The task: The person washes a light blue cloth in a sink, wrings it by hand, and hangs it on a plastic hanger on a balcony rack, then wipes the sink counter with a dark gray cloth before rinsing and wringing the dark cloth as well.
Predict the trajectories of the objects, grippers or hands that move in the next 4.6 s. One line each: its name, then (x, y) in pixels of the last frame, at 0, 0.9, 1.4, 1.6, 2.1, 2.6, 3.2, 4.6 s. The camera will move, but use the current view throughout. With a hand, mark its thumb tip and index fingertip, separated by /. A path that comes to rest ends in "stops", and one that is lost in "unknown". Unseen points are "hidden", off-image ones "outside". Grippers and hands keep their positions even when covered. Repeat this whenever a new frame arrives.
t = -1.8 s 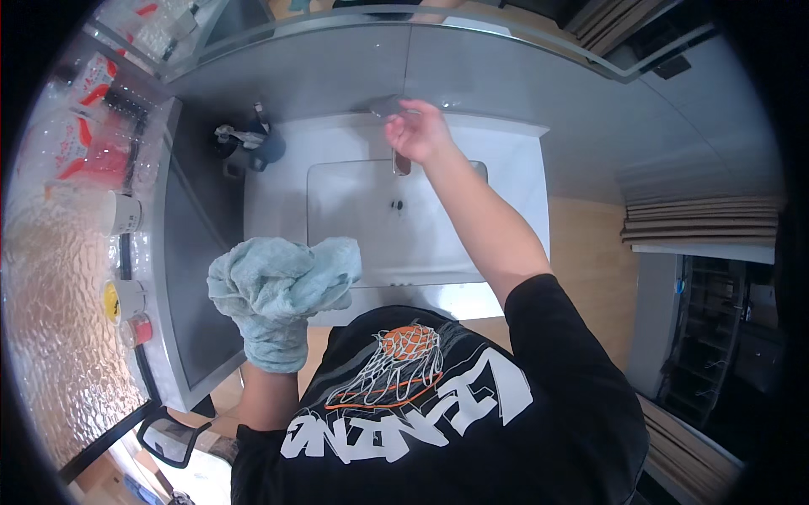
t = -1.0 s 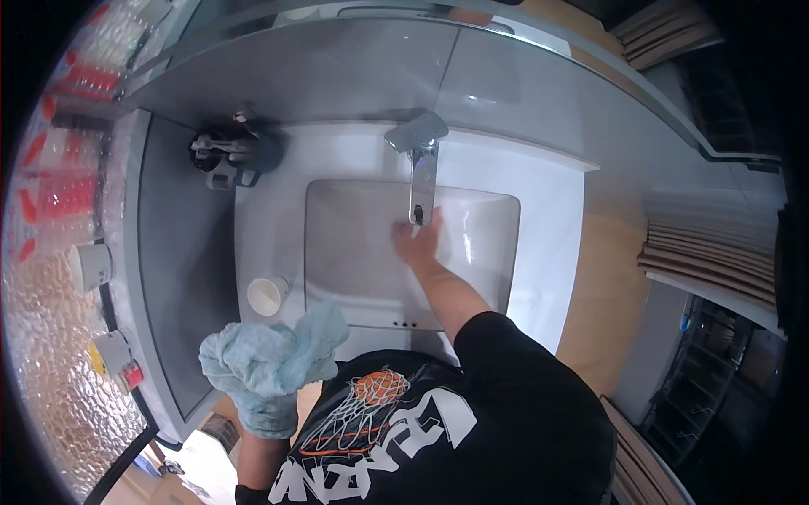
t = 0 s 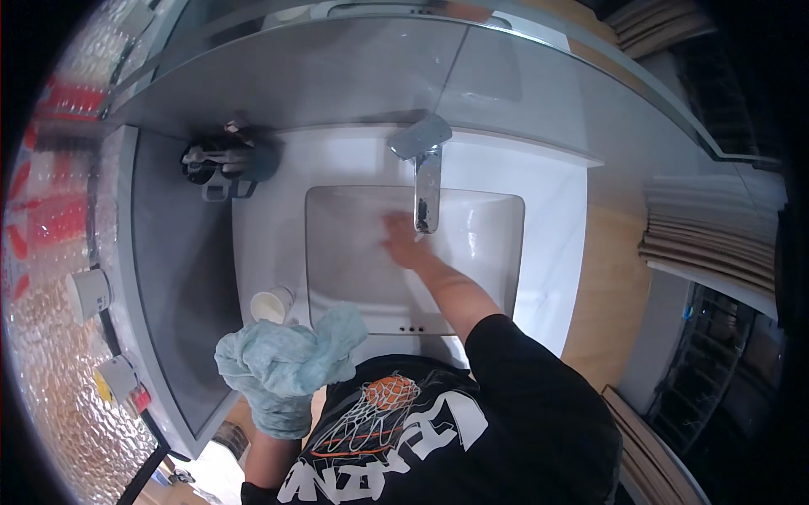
light blue cloth: (286, 364) (285, 364) (286, 365) (281, 367) (278, 370) (286, 375) (281, 368) (293, 394)
left hand: (314, 339)/(326, 344) (310, 347)/(318, 346) (314, 350)/(322, 346) (311, 353)/(317, 348) (312, 357)/(318, 349) (315, 364)/(319, 352) (301, 342)/(300, 346) (327, 381)/(317, 378)
right hand: (385, 244)/(386, 220) (387, 228)/(392, 237) (387, 243)/(383, 242) (415, 204)/(405, 204) (428, 227)/(457, 211) (419, 230)/(439, 209) (393, 235)/(411, 221) (406, 240)/(408, 219)

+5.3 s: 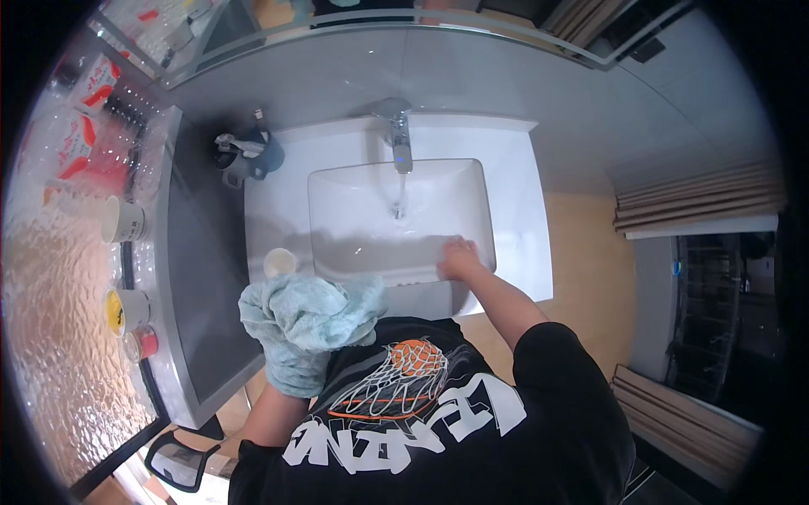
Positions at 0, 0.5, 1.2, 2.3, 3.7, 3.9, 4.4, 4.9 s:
left hand: (340, 298)/(322, 303) (339, 317)/(322, 305) unknown
right hand: (440, 265)/(445, 246) (441, 262)/(446, 254) (408, 214)/(403, 226) (382, 200)/(376, 202) (369, 228)/(375, 210) (380, 234)/(378, 211) (389, 240)/(395, 217) (384, 238)/(385, 211)

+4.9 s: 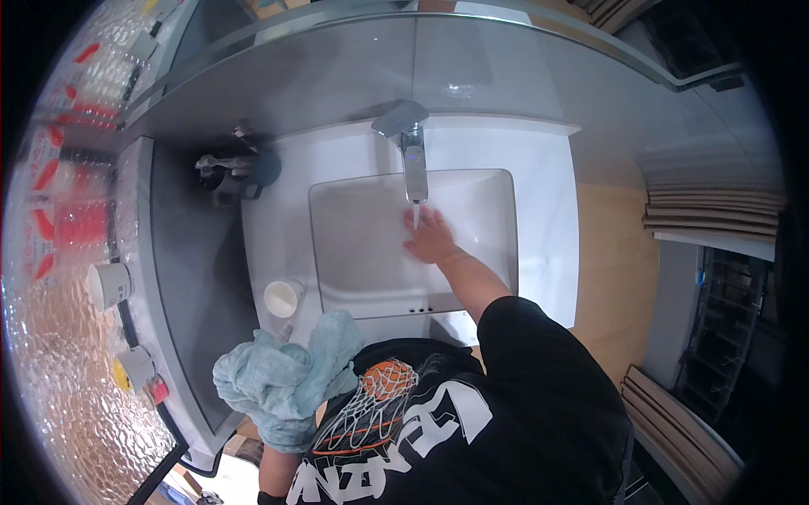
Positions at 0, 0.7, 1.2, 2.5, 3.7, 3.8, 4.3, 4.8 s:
right hand: (406, 244)/(408, 213) (409, 238)/(424, 216) (478, 239)/(485, 238) (461, 282)/(470, 284) (459, 279)/(469, 280) (463, 280)/(472, 280) (462, 282)/(470, 282) (459, 285)/(470, 283)

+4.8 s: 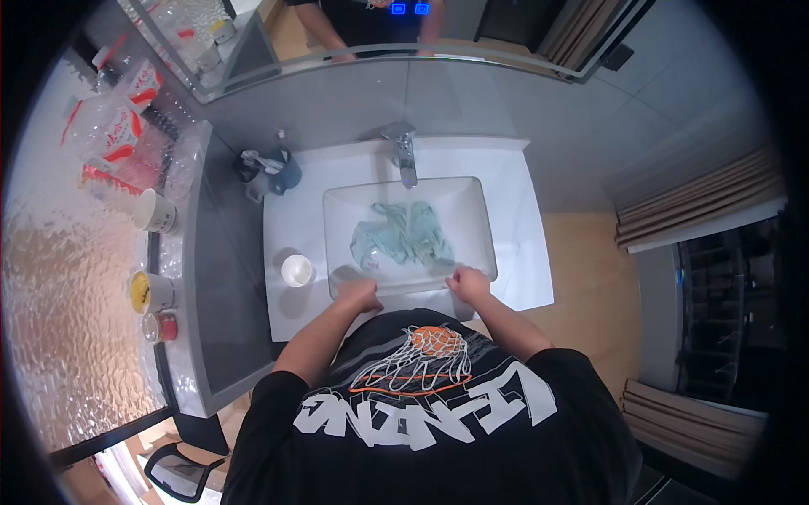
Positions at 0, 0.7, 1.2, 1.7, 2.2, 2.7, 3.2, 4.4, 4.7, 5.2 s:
white paper cup: (297, 270) (297, 270) (297, 270) (297, 270) (303, 265) (302, 271) (292, 263) (255, 260) (237, 286) (117, 324)
left hand: (377, 308)/(371, 297) (381, 310)/(367, 300) (393, 294)/(371, 297) (355, 302)/(340, 297) (318, 272)/(287, 260) (319, 277)/(287, 262) (309, 265)/(277, 256) (276, 258)/(236, 260) (262, 283)/(210, 293) (141, 322)/(91, 324)
right hand: (447, 282)/(457, 282) (446, 282)/(461, 280) (430, 283)/(448, 287) (450, 276)/(464, 285) stops

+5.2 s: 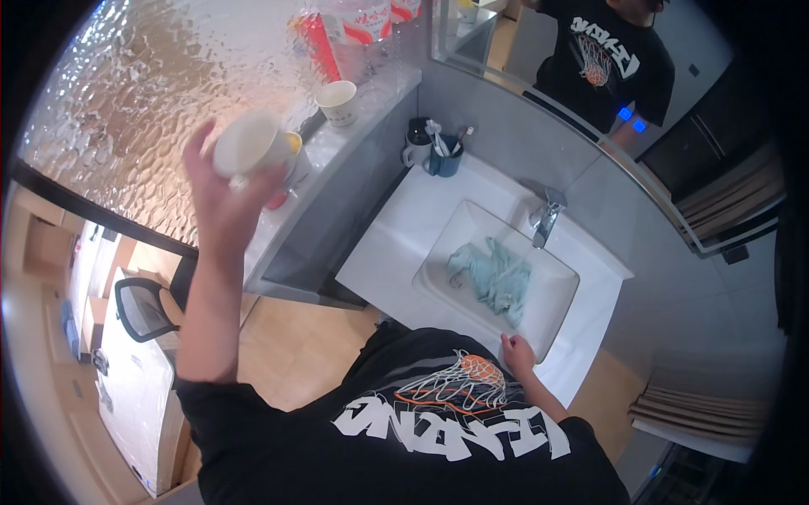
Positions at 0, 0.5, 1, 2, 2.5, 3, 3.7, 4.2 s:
white paper cup: (254, 149) (301, 103) (310, 115) (312, 127) stops
left hand: (277, 167)/(217, 128) (315, 117)/(291, 84) (318, 130)/(286, 88) (352, 135)/(328, 90) (434, 303)/(438, 290) (451, 292)/(454, 270) (472, 281)/(470, 270) (477, 258)/(491, 268)
right hand: (504, 336)/(510, 346) (501, 337)/(508, 345) (501, 338)/(508, 345) (499, 339)/(506, 346) (499, 336)/(512, 337) (531, 214)/(553, 194) (501, 291)/(508, 282) (487, 283)/(490, 285)

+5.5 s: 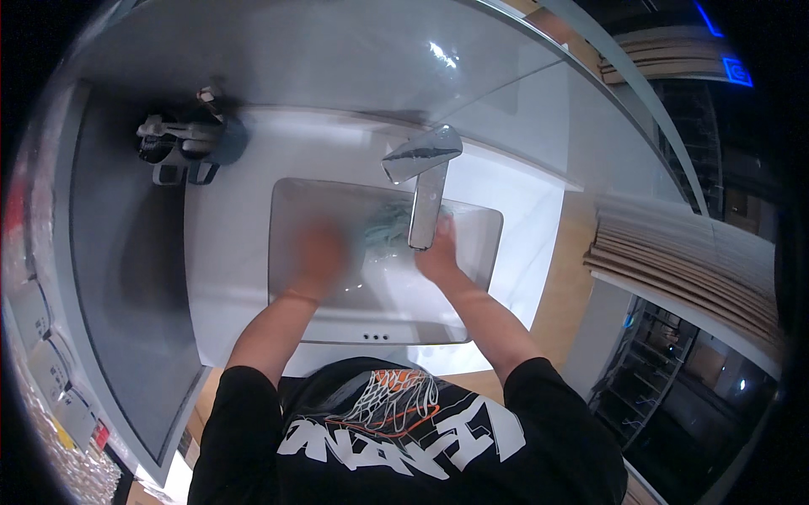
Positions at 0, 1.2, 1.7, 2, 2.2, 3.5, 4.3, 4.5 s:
light blue cloth: (394, 227) (374, 236) (365, 242) (366, 240) (371, 238) (383, 238) (398, 263) (395, 259)
left hand: (339, 240)/(337, 235) (349, 237)/(346, 222) (345, 214)/(365, 218) (347, 215)/(362, 218) (360, 237)/(349, 222) (365, 245)/(372, 229) (386, 275)/(387, 262) (390, 276)/(394, 258)
right hand: (413, 244)/(411, 224) (400, 260)/(401, 237) (365, 250)/(370, 231) (383, 251)/(394, 235) (406, 249)/(401, 231) (383, 257)/(390, 227) (408, 282)/(412, 259) (400, 291)/(412, 257)

